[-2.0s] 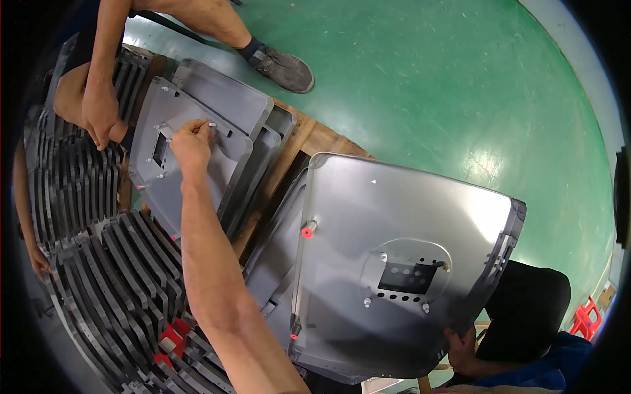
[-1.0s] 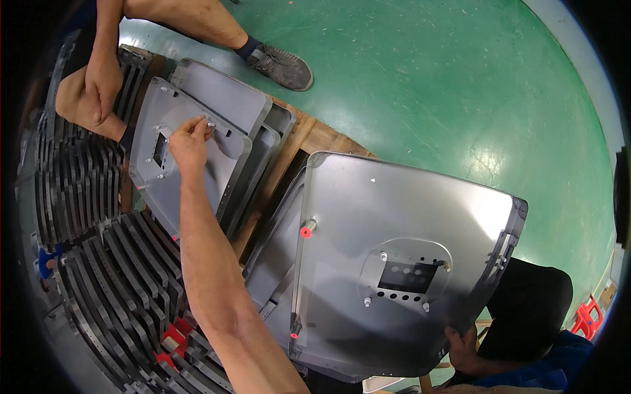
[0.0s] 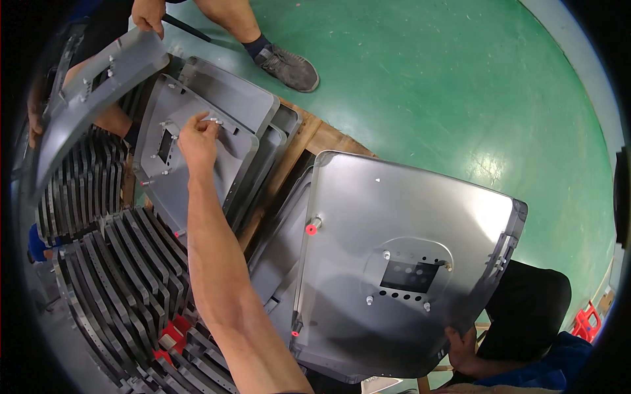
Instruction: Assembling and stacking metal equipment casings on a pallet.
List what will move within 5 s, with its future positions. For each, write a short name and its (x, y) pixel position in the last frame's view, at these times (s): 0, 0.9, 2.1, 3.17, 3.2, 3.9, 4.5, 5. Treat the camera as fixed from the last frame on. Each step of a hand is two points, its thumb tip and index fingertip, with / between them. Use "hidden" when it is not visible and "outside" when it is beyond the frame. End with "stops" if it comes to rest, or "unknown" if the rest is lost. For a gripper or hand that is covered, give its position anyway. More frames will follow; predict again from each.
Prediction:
gray metal casing panel with square cutout: (402, 263) (400, 257) (400, 359) (324, 381) (324, 373) (336, 376) outside outside
left hand: (213, 122)/(211, 117) (222, 186)/(215, 180) (297, 344)/(292, 332) outside/(268, 378) outside/(267, 381) outside (359, 388)/(367, 369) (398, 383)/(405, 359)
right hand: (449, 329)/(449, 320) (450, 327)/(449, 322) (462, 301)/(451, 293) (430, 297)/(408, 282) (419, 299)/(400, 287) (436, 321)/(432, 291) (535, 292)/(521, 272) (560, 284)/(548, 268)

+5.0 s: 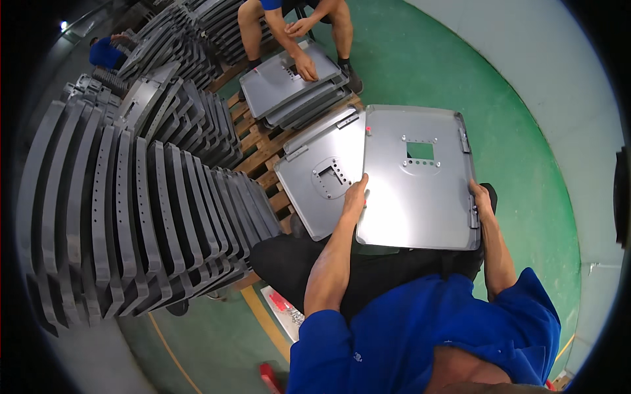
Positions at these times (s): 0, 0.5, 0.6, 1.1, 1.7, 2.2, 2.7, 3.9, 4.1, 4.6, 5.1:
gray metal casing panel with square cutout: (417, 177) (461, 188) (471, 193) (486, 210) (470, 235) (470, 235) (464, 230) (468, 200) stops
gray metal casing panel with square cutout: (325, 175) (325, 175) (325, 175) (325, 175) (325, 175) (325, 175) (325, 175) (330, 165) (316, 160) (281, 168) (250, 197)
left hand: (366, 174)/(369, 188) (384, 169)/(410, 175) (390, 170)/(417, 173) (466, 158)/(471, 161) (472, 177)/(469, 177) (473, 171)/(457, 169) (369, 177)/(352, 172) (298, 223)/(303, 227) (289, 223)/(294, 225) (290, 214)/(294, 215) (275, 233)/(283, 226)
right hand: (473, 181)/(467, 185) (505, 212)/(495, 217) (508, 222)/(497, 225) (493, 246)/(482, 246) (464, 270)/(458, 270) (462, 264)/(455, 265) (463, 258)/(455, 264) (379, 132)/(389, 134) (337, 130)/(348, 123) (264, 147)/(274, 137) (229, 193)/(236, 179)

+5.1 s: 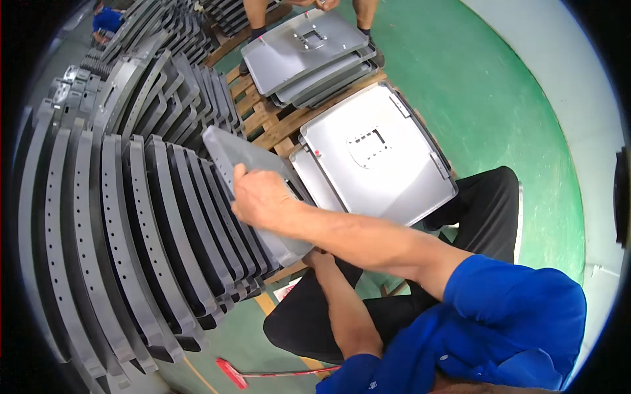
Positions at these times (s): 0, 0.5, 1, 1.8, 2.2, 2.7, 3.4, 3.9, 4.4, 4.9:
gray metal casing panel with square cutout: (380, 158) (380, 158) (381, 160) (380, 161) (428, 156) (547, 176) (518, 249) stops
gray metal casing panel with square cutout: hidden hidden hidden hidden hidden (375, 164) (375, 164) (375, 164) (366, 165) (361, 169)
left hand: (293, 233)/(300, 223) (279, 257)/(286, 241) (351, 211)/(343, 215) (340, 197)/(338, 203) (341, 179)/(350, 179) (550, 159)/(545, 140) (534, 204)/(528, 200) (546, 209)/(525, 199) (329, 196)/(309, 200) (318, 206)/(306, 208)
right hand: (239, 200)/(249, 180) (315, 206)/(324, 191) (428, 159)/(443, 146) (433, 155)/(443, 164) (472, 156)/(478, 169) (550, 224)/(546, 237) (497, 294)/(492, 298) (487, 297)/(482, 302) (508, 272)/(508, 283) (532, 173)/(531, 175)

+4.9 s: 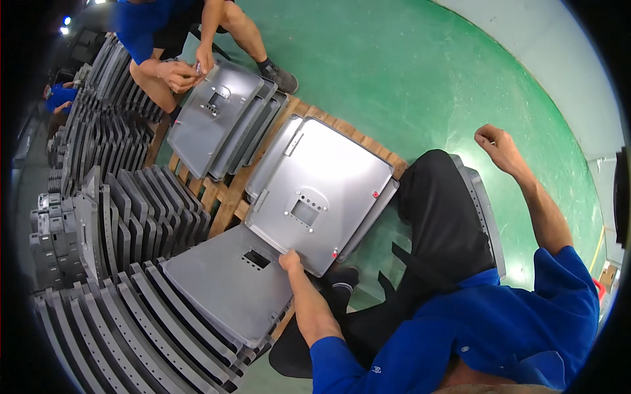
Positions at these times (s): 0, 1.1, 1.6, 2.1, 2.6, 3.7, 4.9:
gray metal casing panel with square cutout: (318, 195) (350, 83) (437, 93) (494, 161) (495, 189) (473, 158) (473, 158)
gray metal casing panel with square cutout: hidden (387, 180) (387, 180) (387, 180) (324, 184) (317, 181) (206, 122)
left hand: (292, 249)/(284, 254) (342, 74)/(329, 73) (486, 91)/(474, 95) (521, 186)/(510, 165) (316, 238)/(304, 246) (293, 219)/(286, 215) (179, 156)/(189, 154)
right hand: (479, 136)/(480, 136) (422, 121)/(428, 91) (508, 138)/(505, 128) (523, 204)/(526, 198) (511, 223)/(521, 225) (504, 206)/(502, 221) (248, 119)/(257, 111)

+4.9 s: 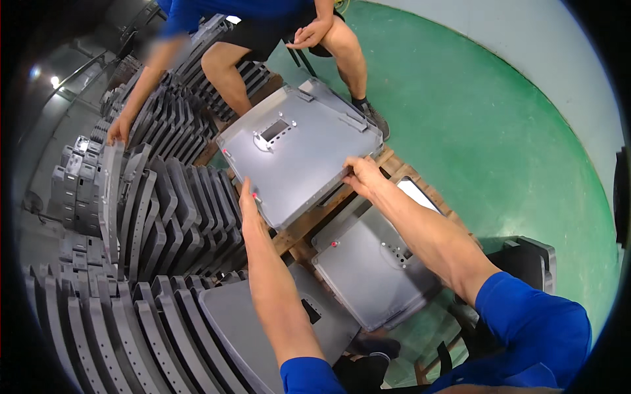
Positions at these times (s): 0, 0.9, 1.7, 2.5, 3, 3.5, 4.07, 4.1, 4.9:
gray metal casing panel with square cutout: (296, 153) (292, 149) (311, 171) stops
gray metal casing panel with square cutout: (111, 197) (111, 197) (271, 113) (257, 90) (230, 126) (495, 247) hidden hidden (494, 360)
left hand: (246, 178)/(255, 177) (259, 178)/(255, 176) (237, 177)/(240, 176) (178, 138)/(187, 130) (186, 245)/(185, 223) (295, 308)/(282, 275) (389, 341)/(386, 319) (387, 342)/(383, 320) (344, 333)/(340, 313)
right hand: (341, 163)/(350, 157) (327, 154)/(336, 147) (327, 164)/(339, 174) (369, 119)/(358, 136) (392, 75)/(371, 93) (478, 139)/(478, 137) (539, 238)/(540, 229) (537, 239)/(538, 230) (488, 215)/(490, 201)

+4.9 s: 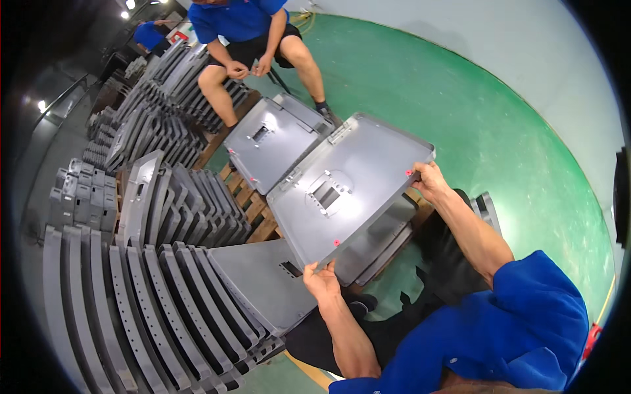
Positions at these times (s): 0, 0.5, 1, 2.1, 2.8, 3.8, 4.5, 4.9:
gray metal casing panel with square cutout: (347, 185) (364, 193) (375, 193) (366, 205) (354, 204) (324, 186) (326, 185) (332, 175)
left hand: (314, 261)/(311, 251) (329, 267)/(324, 255) (335, 266)/(330, 253) (330, 269)/(328, 261) (326, 277)/(322, 264) (302, 258)/(298, 246) (384, 301)/(378, 295) (357, 352)/(359, 351)
right hand: (411, 168)/(415, 160) (427, 180)/(428, 174) (435, 182)/(436, 175) (415, 193)/(419, 186) (408, 199)/(412, 189) (377, 179)/(379, 171) (385, 173)/(385, 172) (388, 165)/(389, 165)

